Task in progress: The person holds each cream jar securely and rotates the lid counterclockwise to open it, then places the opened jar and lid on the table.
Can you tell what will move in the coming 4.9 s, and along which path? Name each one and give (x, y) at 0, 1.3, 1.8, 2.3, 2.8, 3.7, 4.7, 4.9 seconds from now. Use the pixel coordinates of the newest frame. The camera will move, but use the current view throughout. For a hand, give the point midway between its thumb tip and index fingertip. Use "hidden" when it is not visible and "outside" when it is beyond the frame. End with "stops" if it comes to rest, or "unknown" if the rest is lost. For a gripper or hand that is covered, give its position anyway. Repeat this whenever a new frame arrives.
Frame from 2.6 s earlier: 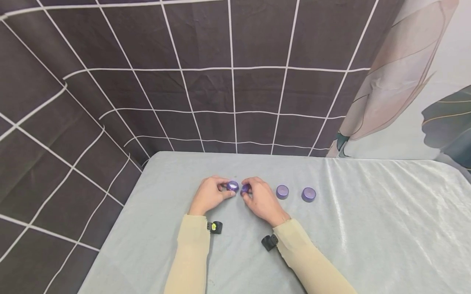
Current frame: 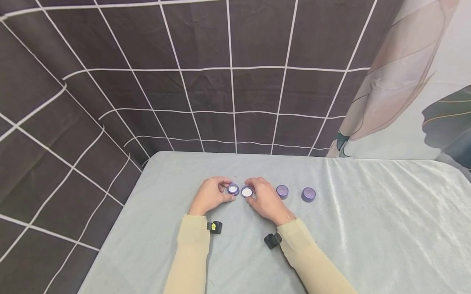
left hand: (236, 191) (243, 181) (251, 181) (268, 184) (275, 189) (285, 193) stops
right hand: (250, 192) (261, 184) (274, 180) (281, 179) (284, 181) (284, 184) stops

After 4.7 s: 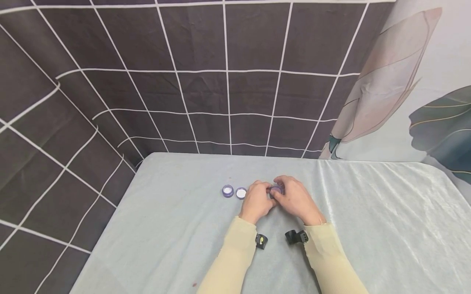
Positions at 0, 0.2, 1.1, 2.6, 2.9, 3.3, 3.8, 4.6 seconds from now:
purple cream jar with lid: (275, 192) (275, 192) (273, 190) (269, 186) stops
left hand: (278, 195) (278, 195) (276, 191) (271, 187) stops
right hand: (278, 186) (278, 186) (274, 186) (270, 182) stops

